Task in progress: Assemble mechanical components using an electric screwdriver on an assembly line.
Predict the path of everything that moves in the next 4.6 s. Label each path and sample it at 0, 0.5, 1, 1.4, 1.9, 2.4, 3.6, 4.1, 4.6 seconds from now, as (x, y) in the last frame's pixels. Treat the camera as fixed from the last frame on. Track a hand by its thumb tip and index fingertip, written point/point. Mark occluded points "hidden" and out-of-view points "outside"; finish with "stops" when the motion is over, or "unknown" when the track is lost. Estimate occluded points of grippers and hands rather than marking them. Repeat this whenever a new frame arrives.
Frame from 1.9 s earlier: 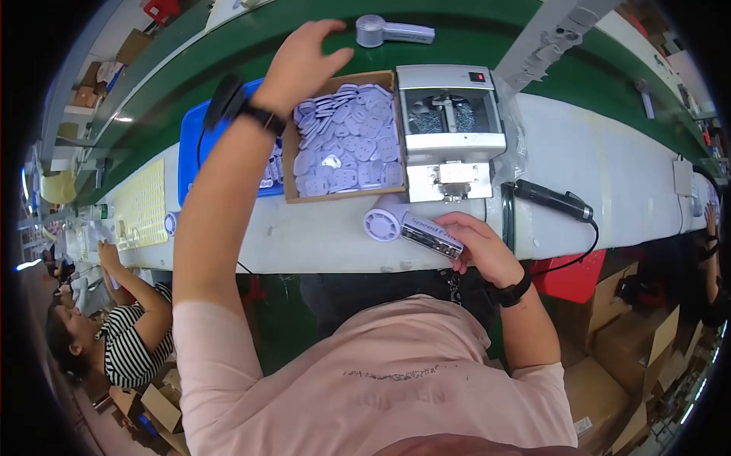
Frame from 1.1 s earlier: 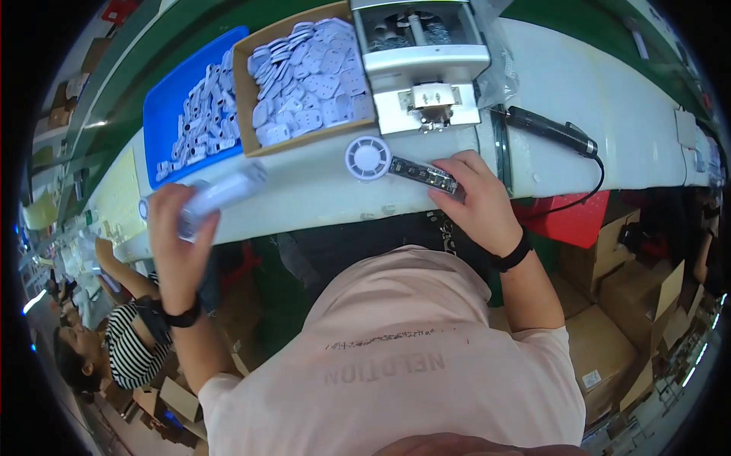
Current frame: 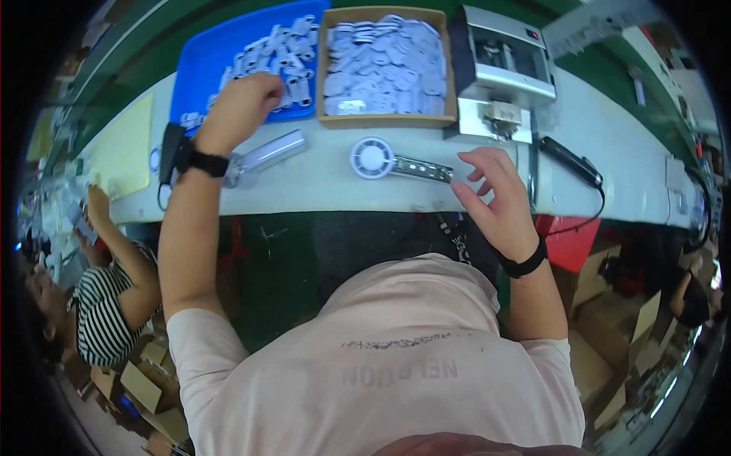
lavender handheld fan: (400, 164) (400, 164) (400, 164) (398, 162) (407, 172) (407, 171) (409, 192) stops
small lavender button panel: hidden (314, 89) (427, 176) (412, 166) (414, 171) (416, 171) (414, 202) stops
left hand: (280, 103)/(282, 95) (298, 101)/(303, 88) (387, 201)/(400, 180) (399, 176)/(408, 152) unknown
right hand: (465, 190)/(467, 158) (475, 188)/(474, 163) (439, 188)/(436, 173) (426, 181)/(424, 165) (428, 186)/(425, 170) (430, 186)/(428, 170) (423, 211)/(419, 179) stops

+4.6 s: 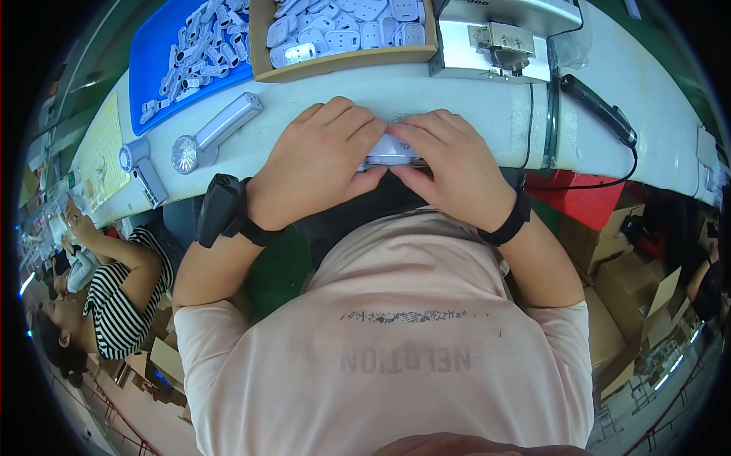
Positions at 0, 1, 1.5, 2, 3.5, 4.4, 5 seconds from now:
lavender handheld fan: (383, 148) (327, 138) (251, 138) stops
lavender handheld fan: (215, 132) (203, 155) (268, 204) (412, 131) (389, 140) (407, 154) (392, 133)
small lavender button panel: (387, 161) (345, 135) (255, 139) stops
small lavender button panel: hidden hidden hidden hidden (381, 194) (409, 152) (410, 134)
left hand: (377, 169)/(383, 131) (207, 183)/(179, 145) (232, 212)/(245, 185) (310, 187)/(318, 162) (373, 208)/(372, 181) (403, 166)/(409, 134) (395, 152)/(398, 128)
right hand: (405, 169)/(398, 132) (377, 145)/(361, 114) (350, 164)/(310, 131) (455, 154)/(444, 123) (394, 214)/(381, 173) (444, 153)/(429, 129) (443, 149)/(436, 124)

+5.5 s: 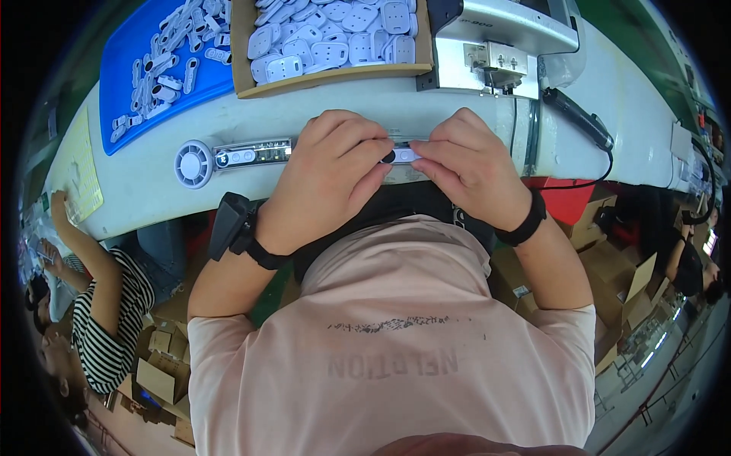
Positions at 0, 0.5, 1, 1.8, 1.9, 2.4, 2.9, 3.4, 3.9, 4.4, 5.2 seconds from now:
lavender handheld fan: (232, 157) (232, 157) (232, 157) (232, 157) (232, 157) (232, 157) (187, 175) (174, 185) stops
lavender handheld fan: (386, 154) (390, 153) (392, 172) (388, 171) (385, 171) (388, 145) (258, 137) (197, 147) stops
lavender handheld fan: hidden hidden hidden hidden hidden hidden outside outside outside hidden (396, 141)
small lavender button panel: (236, 157) (236, 157) (236, 157) (236, 157) (236, 157) (236, 157) (195, 177) (183, 186) stops
small lavender button panel: (400, 155) (398, 156) (399, 184) (394, 180) (394, 177) (405, 147) (282, 139) (199, 149) stops
left hand: (381, 168)/(391, 147) (377, 166)/(389, 147) (384, 186)/(388, 156) (384, 187)/(388, 152) (383, 188)/(388, 150) (261, 182)/(258, 140) (187, 187)/(187, 164) (171, 197)/(137, 164) outside unknown
right hand: (423, 166)/(418, 149) (416, 164)/(415, 148) (415, 185)/(411, 149) (414, 187)/(404, 149) (413, 185)/(403, 147) (418, 165)/(409, 132) (299, 157)/(290, 127) (275, 161)/(266, 129) (413, 173)/(418, 152) (480, 178)/(486, 153) (446, 158)/(447, 131)

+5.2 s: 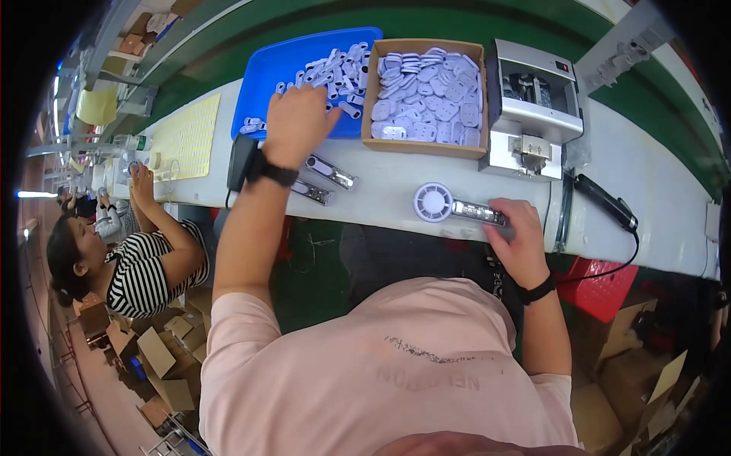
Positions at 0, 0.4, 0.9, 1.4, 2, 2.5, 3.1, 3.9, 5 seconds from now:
lavender handheld fan: (459, 207) (459, 204) (448, 206) (451, 209) (455, 210) (452, 216) (446, 220) (470, 207) (468, 208)
small lavender button panel: hidden (378, 156) (468, 210) (464, 211) (466, 211) (461, 225) (457, 234) (469, 208) (466, 207)
left hand: (338, 110)/(329, 98) (373, 166)/(381, 141) (447, 216)/(456, 196) (452, 220)/(460, 204) (453, 220)/(464, 202) (445, 232)/(455, 216) (441, 242)/(443, 238) (460, 218)/(475, 203) (460, 217)/(472, 202)
right hand: (494, 229)/(497, 206) (497, 233)/(507, 202) (484, 223)/(485, 209) (481, 224)/(481, 209) (481, 223)/(482, 207) (476, 237)/(479, 220) (474, 241)/(478, 228) (480, 221)/(483, 198) (477, 222)/(480, 201)

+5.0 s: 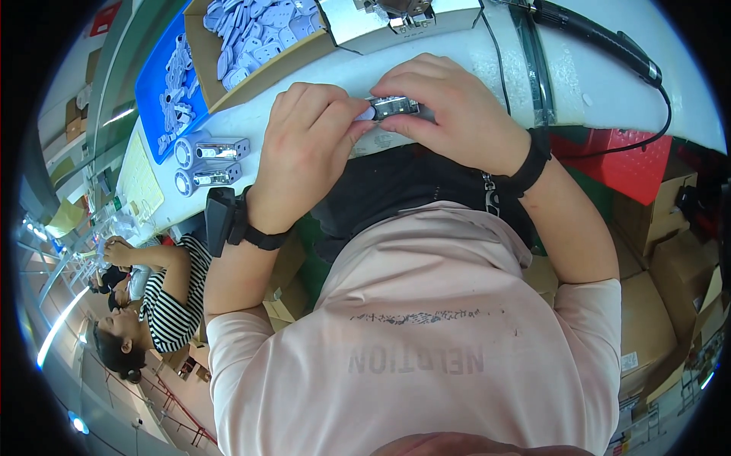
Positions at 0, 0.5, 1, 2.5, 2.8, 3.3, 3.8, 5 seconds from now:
lavender handheld fan: (378, 109) (340, 122) (344, 119) (362, 142) (362, 142) (364, 146) (360, 142) (380, 96)
small lavender button panel: (364, 114) (357, 119) (362, 117) (371, 151) (368, 152) (372, 155) (370, 149) hidden
left hand: (367, 128)/(366, 105) (343, 135)/(338, 112) (349, 134)/(344, 110) (364, 163)/(360, 124) (369, 163)/(364, 124) (370, 164)/(362, 125) (364, 158)/(355, 118) (267, 35)/(267, 27)
right hand: (396, 123)/(386, 95) (390, 124)/(377, 103) (391, 125)/(378, 107) (399, 152)/(376, 124) (398, 154)/(376, 125) (401, 155)/(375, 126) (399, 149)/(373, 114) (400, 119)/(390, 69)

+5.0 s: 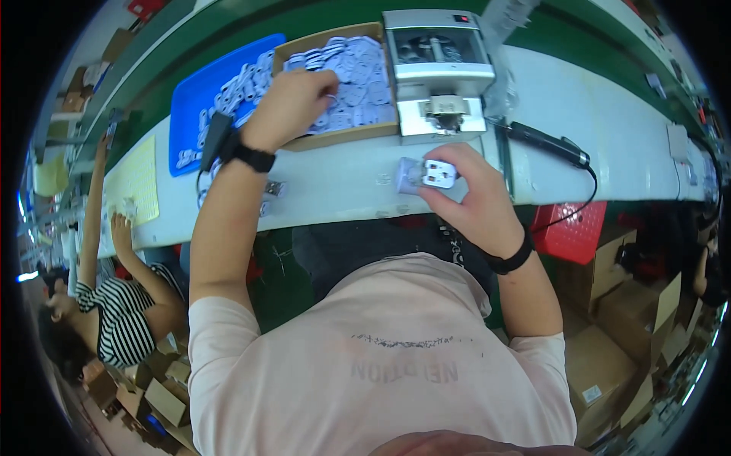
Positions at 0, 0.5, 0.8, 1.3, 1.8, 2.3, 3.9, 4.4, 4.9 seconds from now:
lavender end cap: hidden (423, 171) (429, 181) (416, 169) (412, 183) (421, 179) (433, 173) stops
black electric screwdriver: (549, 144) (549, 144) (549, 144) (549, 144) (569, 132) (563, 121) (494, 106) (512, 68) (555, 133)
left hand: (331, 103)/(331, 97) (406, 180)/(427, 172) (415, 192)/(427, 181) (413, 189)/(419, 165) (419, 204)/(417, 185) (423, 197)/(421, 178) (440, 186)/(441, 154) (437, 192)/(428, 160) (441, 188)/(431, 154)
right hand: (430, 191)/(434, 159) (420, 199)/(420, 163) (428, 197)/(429, 164) (504, 163)/(494, 146) (587, 125)/(584, 129) (532, 111)/(543, 96) (486, 114)/(485, 47) (474, 63)/(481, 49) (621, 162)/(586, 70)

